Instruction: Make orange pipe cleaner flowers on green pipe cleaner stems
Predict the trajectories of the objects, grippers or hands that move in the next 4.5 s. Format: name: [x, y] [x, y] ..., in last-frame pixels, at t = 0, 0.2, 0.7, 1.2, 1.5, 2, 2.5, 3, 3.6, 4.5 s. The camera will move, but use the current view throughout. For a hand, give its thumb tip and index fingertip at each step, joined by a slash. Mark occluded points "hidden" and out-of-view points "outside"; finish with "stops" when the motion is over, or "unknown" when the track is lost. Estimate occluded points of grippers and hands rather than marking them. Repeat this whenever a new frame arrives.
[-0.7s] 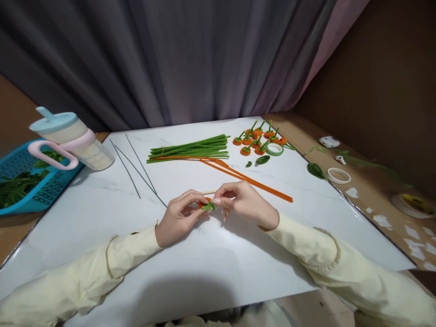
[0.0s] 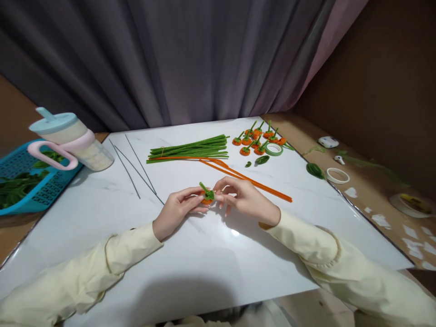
orange pipe cleaner flower with green stem: [208, 195] [209, 197] [212, 203] [208, 197] [208, 199] [208, 198] [207, 202] [207, 203] [206, 201] [192, 185]
left hand: [205, 197]/[207, 191] [206, 200]/[210, 193] [207, 206]/[214, 198] [205, 197]/[212, 190] [207, 196]/[211, 186] [208, 199]/[213, 191] [208, 198]/[213, 194] [208, 200]/[212, 196] [200, 205]/[216, 190] [192, 183]/[196, 181]
right hand: [214, 197]/[215, 196] [215, 200]/[214, 197] [216, 203]/[218, 202] [215, 200]/[211, 202] [213, 201]/[215, 206] [213, 203]/[211, 206] [211, 206]/[211, 210] [212, 208]/[213, 213] [208, 204]/[209, 205] [196, 194]/[183, 168]

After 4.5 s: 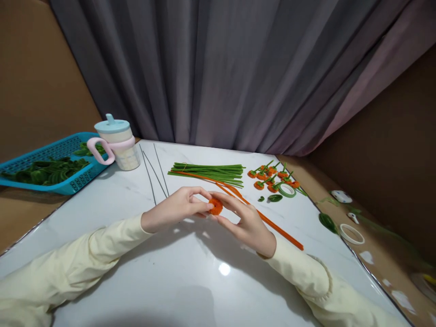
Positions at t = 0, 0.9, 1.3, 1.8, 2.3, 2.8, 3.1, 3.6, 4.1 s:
orange pipe cleaner flower with green stem: [215, 207] [205, 211] [220, 200] [210, 211] [213, 221] [214, 218] [212, 216] [213, 214] [212, 223]
left hand: [218, 206]/[218, 205] [208, 214]/[209, 211] [211, 208]/[216, 191] [213, 218]/[213, 226] [215, 228]/[213, 236] [213, 226]/[206, 234] [210, 224]/[199, 232] [207, 217]/[208, 227] [206, 219]/[213, 228]
right hand: [216, 217]/[211, 190] [211, 219]/[200, 200] [221, 208]/[218, 197] [215, 219]/[211, 211] [214, 224]/[214, 222] [208, 229]/[217, 222] [209, 224]/[215, 221] [210, 227]/[214, 208] [209, 233]/[203, 213]

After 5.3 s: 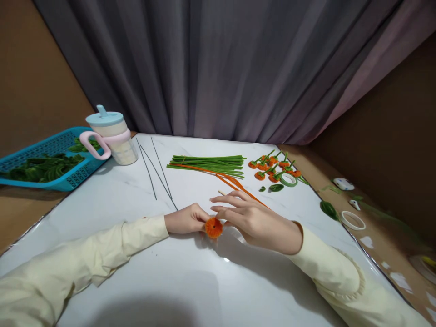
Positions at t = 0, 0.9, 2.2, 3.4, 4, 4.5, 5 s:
orange pipe cleaner flower with green stem: [213, 228] [212, 230] [214, 227] [214, 224] [213, 224] [214, 225] [217, 216]
left hand: [218, 231]/[217, 241] [218, 233]/[218, 244] [215, 232]/[210, 241] [215, 231]/[208, 240] [215, 231]/[207, 240] [215, 230]/[208, 238] [220, 223]/[214, 233]
right hand: [233, 217]/[219, 223] [231, 219]/[218, 230] [225, 218]/[214, 228] [219, 218]/[217, 221] [221, 217]/[213, 223] [221, 216]/[213, 225] [215, 191]/[205, 193]

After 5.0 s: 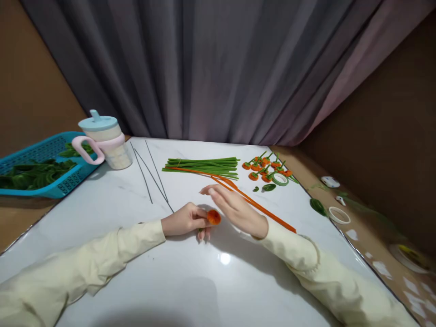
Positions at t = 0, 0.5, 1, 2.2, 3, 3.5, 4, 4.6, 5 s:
orange pipe cleaner flower with green stem: [213, 217] [214, 227] [211, 228] [214, 222] [210, 234] [216, 203] [254, 158] [250, 154] [250, 161]
thin wooden stick: [222, 199] [222, 199] [222, 199] [222, 199] [222, 199] [231, 202] [236, 205] stops
left hand: [216, 224]/[211, 234] [207, 226]/[207, 239] [210, 225]/[209, 239] [210, 219]/[210, 233] [204, 226]/[212, 232] [215, 202]/[210, 214] [259, 158]/[258, 154] [268, 152]/[268, 148] [271, 137]/[254, 144]
right hand: [210, 192]/[201, 194] [206, 195]/[194, 194] [221, 231]/[213, 232] [217, 232]/[219, 219] [221, 238]/[216, 233] [238, 218]/[234, 217] [238, 223]/[246, 228] [231, 225]/[241, 231] [237, 219]/[242, 226]

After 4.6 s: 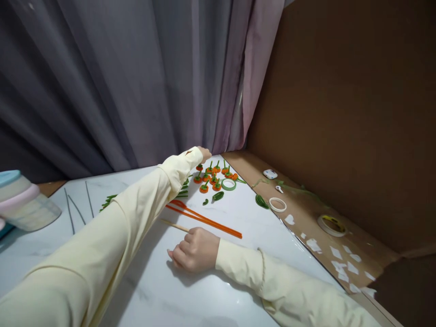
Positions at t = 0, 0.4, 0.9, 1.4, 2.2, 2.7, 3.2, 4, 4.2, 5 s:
orange pipe cleaner: [203, 219] [203, 219] [193, 213] [200, 221] [102, 300] [63, 270] [114, 208] [111, 208] [116, 206] [105, 203]
orange pipe cleaner: [200, 219] [200, 219] [191, 215] [199, 223] [100, 305] [82, 237] [191, 279] [173, 279] [168, 275] [109, 201]
left hand: [213, 161]/[213, 157] [197, 151]/[188, 160] [132, 260]/[125, 279] [137, 267]/[128, 282] [129, 234]/[122, 252] [94, 191]/[117, 188] [100, 207]/[106, 227] [82, 219]/[90, 243] [89, 215]/[89, 238] [72, 214]/[86, 232]
right hand: [169, 253]/[185, 255] [175, 244]/[186, 249] [191, 213]/[194, 218] [200, 225]/[197, 226] [109, 223]/[115, 230] [111, 176]/[108, 184] [97, 215]/[108, 216] [88, 212]/[116, 214] [92, 211]/[108, 212] [77, 215]/[82, 198]

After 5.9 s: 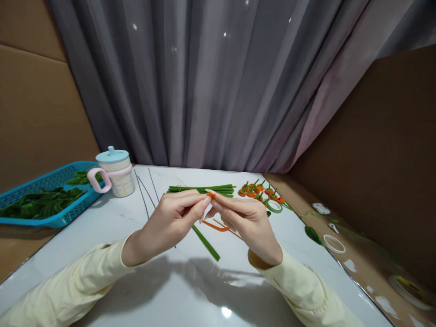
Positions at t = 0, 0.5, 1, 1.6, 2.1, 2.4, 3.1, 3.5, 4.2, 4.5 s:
orange pipe cleaner: [208, 195] [178, 225] [136, 267] [142, 267] [208, 197] [209, 197] [208, 195] [208, 197] [206, 194] [205, 194]
orange pipe cleaner: [213, 195] hidden hidden [210, 198] [210, 196] [210, 196] [270, 302] [267, 302] [267, 305] [277, 304]
left hand: [208, 200]/[205, 219] [208, 200]/[195, 219] [210, 201]/[196, 222] [210, 201]/[194, 222] [206, 206]/[204, 220] [207, 204]/[204, 217] [194, 206]/[209, 200] [202, 208]/[210, 211] [200, 206]/[210, 197] [198, 206]/[207, 196]

